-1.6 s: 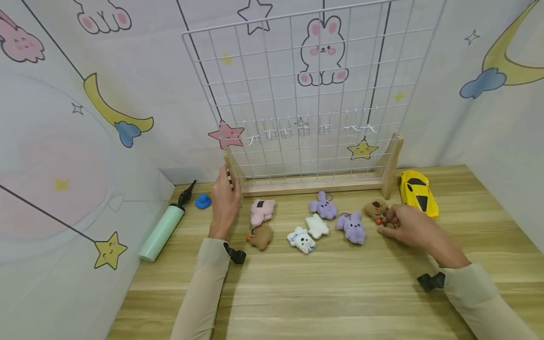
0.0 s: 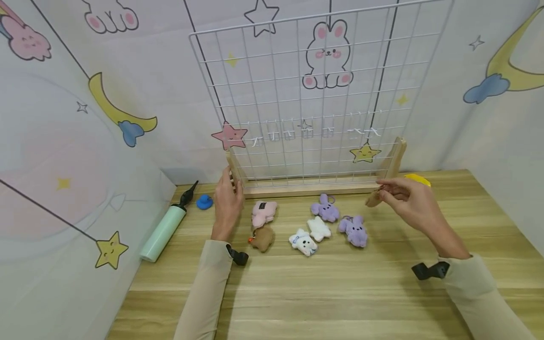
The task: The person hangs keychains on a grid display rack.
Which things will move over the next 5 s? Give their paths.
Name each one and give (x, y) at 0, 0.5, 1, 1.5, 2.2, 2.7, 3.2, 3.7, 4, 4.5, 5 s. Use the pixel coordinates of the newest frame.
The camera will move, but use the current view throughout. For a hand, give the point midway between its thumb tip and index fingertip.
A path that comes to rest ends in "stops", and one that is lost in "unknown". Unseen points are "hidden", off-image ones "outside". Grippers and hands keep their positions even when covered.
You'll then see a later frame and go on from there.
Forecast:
brown capybara plush keychain: (374, 198) (371, 187) (367, 168) (369, 164) (368, 155) stops
purple bunny plush keychain: (355, 231) (355, 231) (355, 231) (355, 231) (355, 231) (355, 231) (355, 233) (354, 232) (355, 233) (348, 227) (351, 218)
right hand: (371, 187) (373, 171) (376, 146) (376, 139) (370, 159) (352, 197) (346, 217) (349, 220) (349, 217) (350, 204) (349, 197)

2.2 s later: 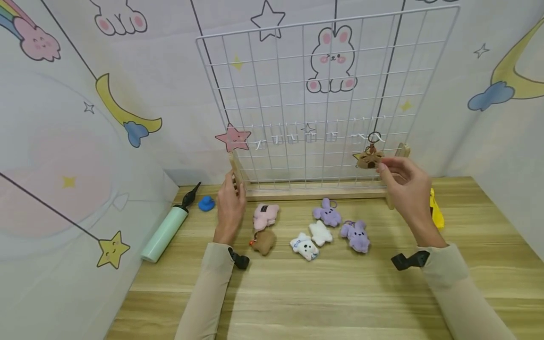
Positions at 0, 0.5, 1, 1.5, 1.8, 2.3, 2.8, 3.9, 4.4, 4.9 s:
purple bunny plush keychain: (357, 236) (357, 236) (357, 237) (356, 236) (357, 237) (350, 231) (353, 223) (352, 185) (354, 165) (355, 157)
right hand: (373, 163) (354, 201) (348, 222) (351, 224) (351, 221) (353, 209) (352, 201) (359, 168) (362, 148) (362, 141)

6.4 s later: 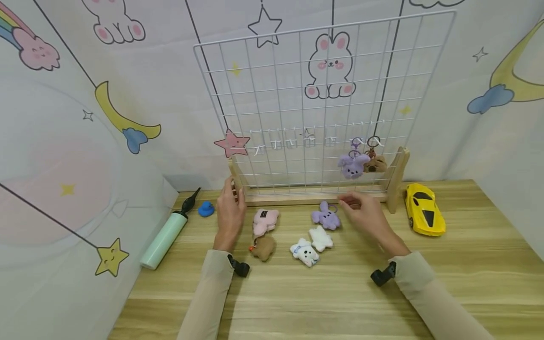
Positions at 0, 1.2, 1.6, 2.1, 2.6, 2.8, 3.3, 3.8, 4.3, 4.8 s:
purple bunny plush keychain: (326, 217) (330, 219) (331, 215) (340, 203) (337, 185) (329, 180) (328, 167) (328, 164) stops
right hand: (333, 199) (338, 219) (338, 202) (336, 187) (335, 165) (335, 158) (333, 145) (330, 146) (330, 171) (314, 214)

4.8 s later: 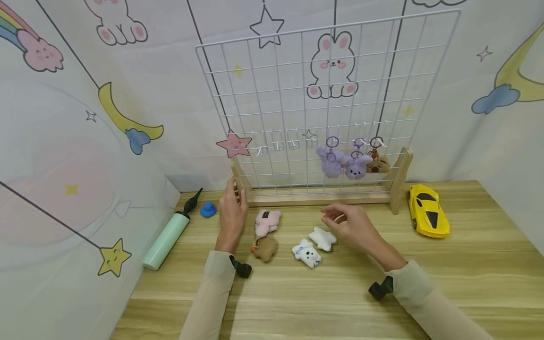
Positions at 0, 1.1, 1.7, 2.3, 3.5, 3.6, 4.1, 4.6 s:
white plush keychain: (322, 238) (329, 232) (328, 220) (330, 200) (307, 167) (304, 165) (307, 158) (314, 160)
right hand: (316, 215) (312, 229) (312, 209) (318, 187) (313, 154) (312, 151) (311, 149) (317, 152)

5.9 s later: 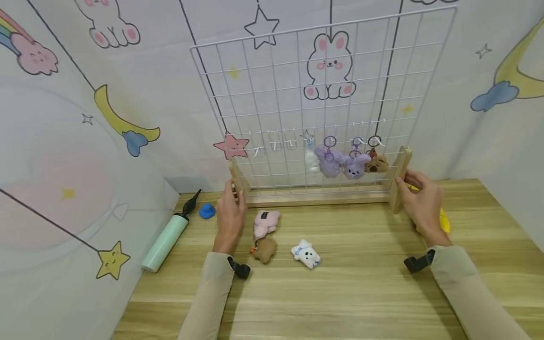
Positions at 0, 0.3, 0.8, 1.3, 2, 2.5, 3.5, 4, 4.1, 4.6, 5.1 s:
white plush keychain: (306, 254) (306, 254) (306, 254) (311, 257) (309, 236) (307, 220) (300, 185) (303, 171) (301, 169) (300, 165) (295, 165)
left hand: (235, 184) (235, 182) (290, 219) (311, 258) (310, 234) (302, 212) (288, 176) (290, 161) (290, 160) (290, 155) (286, 155)

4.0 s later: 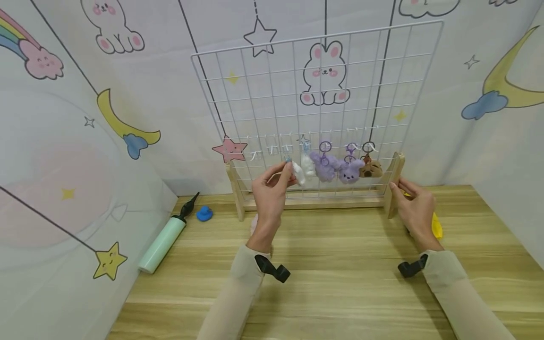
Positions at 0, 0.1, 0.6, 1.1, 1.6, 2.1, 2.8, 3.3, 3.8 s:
white plush keychain: (298, 174) (297, 173) (296, 168) (292, 169) stops
left hand: (286, 164) (286, 163) (286, 159) (282, 158) (273, 178) (252, 215) (249, 244) (251, 248) (254, 247)

